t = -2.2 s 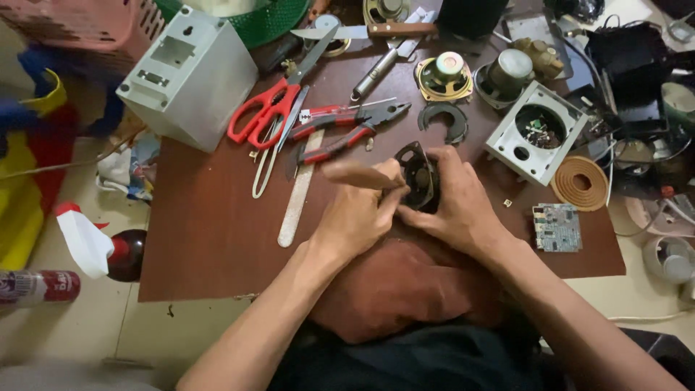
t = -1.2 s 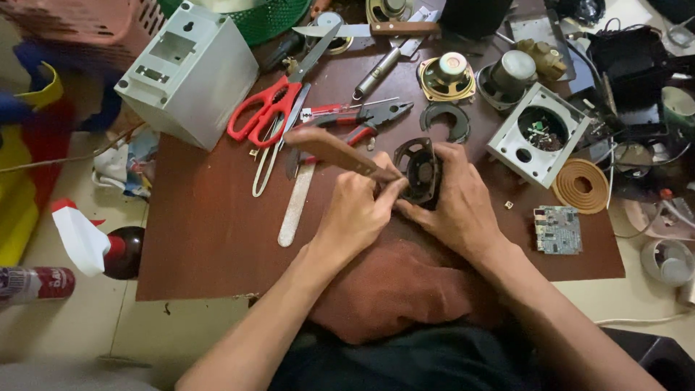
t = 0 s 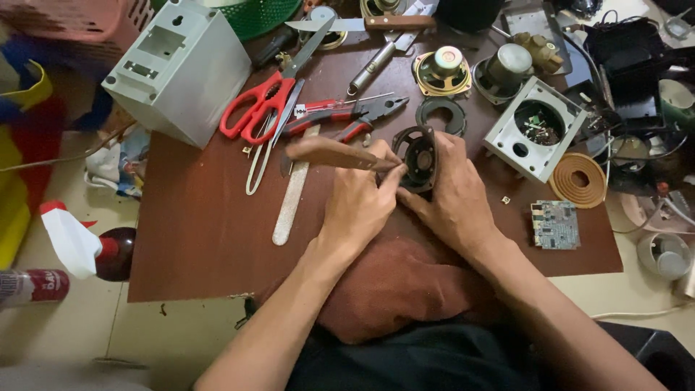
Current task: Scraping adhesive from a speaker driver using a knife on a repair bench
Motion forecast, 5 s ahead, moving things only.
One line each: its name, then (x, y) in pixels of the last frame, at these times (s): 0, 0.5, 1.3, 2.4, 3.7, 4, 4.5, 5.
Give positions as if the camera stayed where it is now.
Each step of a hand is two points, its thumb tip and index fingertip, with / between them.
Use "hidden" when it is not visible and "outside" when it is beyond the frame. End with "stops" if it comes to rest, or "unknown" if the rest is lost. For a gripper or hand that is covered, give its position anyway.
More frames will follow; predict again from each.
knife with a wooden handle: (347, 157) (336, 144) (343, 151) (338, 154) (344, 162) (340, 162) (341, 156) (331, 160)

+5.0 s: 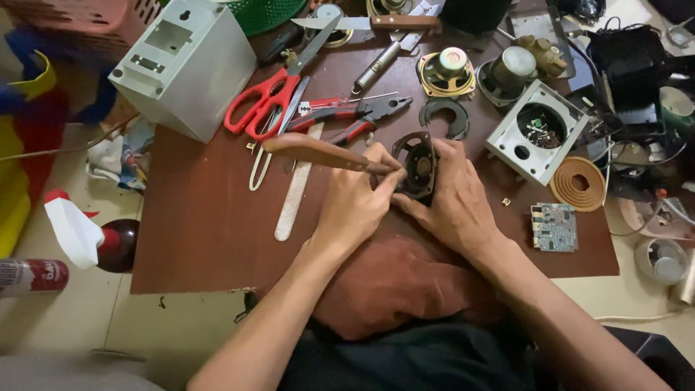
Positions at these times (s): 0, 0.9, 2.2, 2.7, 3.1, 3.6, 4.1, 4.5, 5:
knife with a wooden handle: (335, 157) (332, 157) (340, 167) (338, 157) (345, 166) (360, 191) (327, 173) (331, 184) (349, 149)
black speaker driver frame: (416, 165) (420, 168) (419, 169) (418, 169) (418, 170) (422, 167) (424, 176) stops
left hand: (401, 172)/(398, 170) (401, 176)/(399, 172) (401, 179)/(400, 176) (405, 181)/(403, 176) (405, 173)/(401, 169) (415, 185)/(403, 189) (409, 193)/(402, 188) (398, 187)/(386, 185) (400, 177)/(392, 175)
right hand: (398, 200)/(427, 141) (401, 200)/(438, 149) (398, 199)/(430, 150) (399, 194)/(431, 150) (395, 196)/(427, 148) (408, 184)/(433, 147) (398, 198)/(440, 161) (401, 199)/(441, 163) (407, 200)/(442, 170)

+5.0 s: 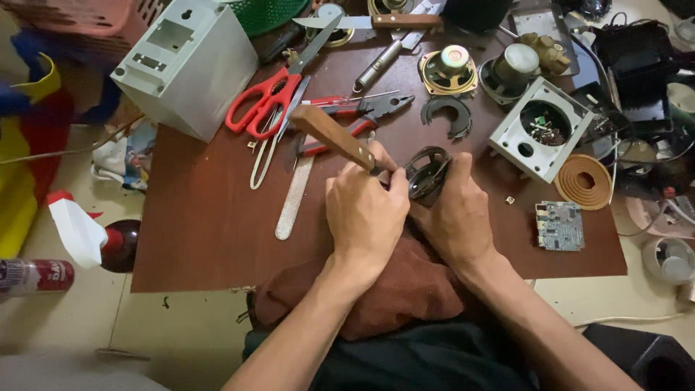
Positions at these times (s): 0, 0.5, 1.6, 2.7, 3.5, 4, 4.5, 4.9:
knife with a wooden handle: (350, 147) (349, 127) (339, 147) (339, 135) (341, 126) (345, 125) (344, 128) (344, 121)
left hand: (401, 175)/(393, 173) (404, 157)/(397, 161) (400, 165)/(390, 169) (396, 159)/(391, 168) (399, 156)/(395, 170) (401, 153)/(397, 162) (401, 156)/(392, 163) (403, 150)/(397, 160)

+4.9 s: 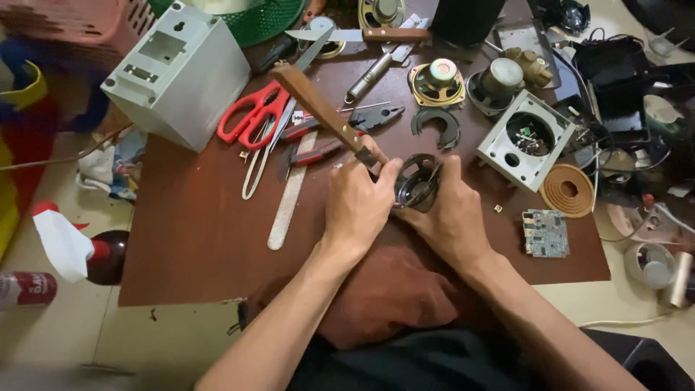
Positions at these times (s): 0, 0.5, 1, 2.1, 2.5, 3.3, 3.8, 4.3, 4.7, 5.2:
knife with a wooden handle: (339, 128) (346, 116) (328, 155) (336, 138) (337, 141) (337, 143) (333, 150) (338, 158) (329, 136) (333, 130)
left hand: (397, 158)/(392, 168) (401, 145)/(394, 162) (394, 180)/(388, 168) (387, 174)/(384, 173) (391, 170)/(389, 171) (398, 178)/(393, 173) (393, 182)/(394, 177) stops
right hand: (389, 207)/(432, 170) (392, 205)/(434, 164) (391, 207)/(430, 167) (394, 208)/(427, 167) (395, 207)/(428, 166) (393, 214)/(422, 166) (405, 212)/(420, 163) (408, 210)/(420, 164) (406, 209)/(417, 162) (394, 212)/(411, 166)

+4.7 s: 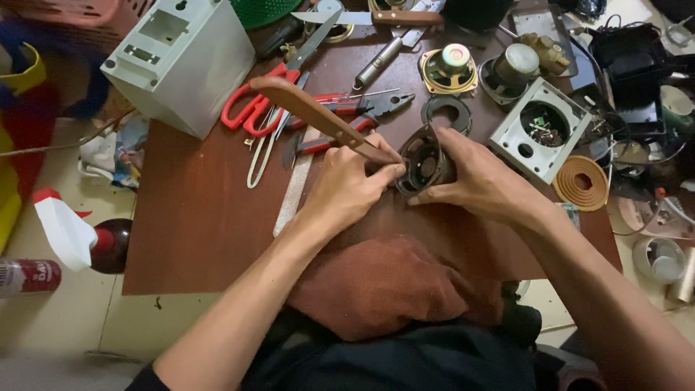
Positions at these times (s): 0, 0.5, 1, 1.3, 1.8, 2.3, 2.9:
knife with a wooden handle: (335, 127) (339, 120) (336, 140) (333, 128) (340, 153) (340, 153) (349, 115)
left hand: (399, 168)/(400, 160) (399, 170)/(400, 166) (400, 173)/(400, 169) (400, 172)/(399, 170) (400, 174)/(395, 174) (401, 177)/(394, 176) (407, 165)/(400, 166)
right hand: (413, 203)/(425, 154) (401, 206)/(418, 158) (407, 201)/(421, 146) (402, 211)/(423, 161) (409, 204)/(426, 161) (402, 207)/(421, 160) (403, 206)/(422, 161)

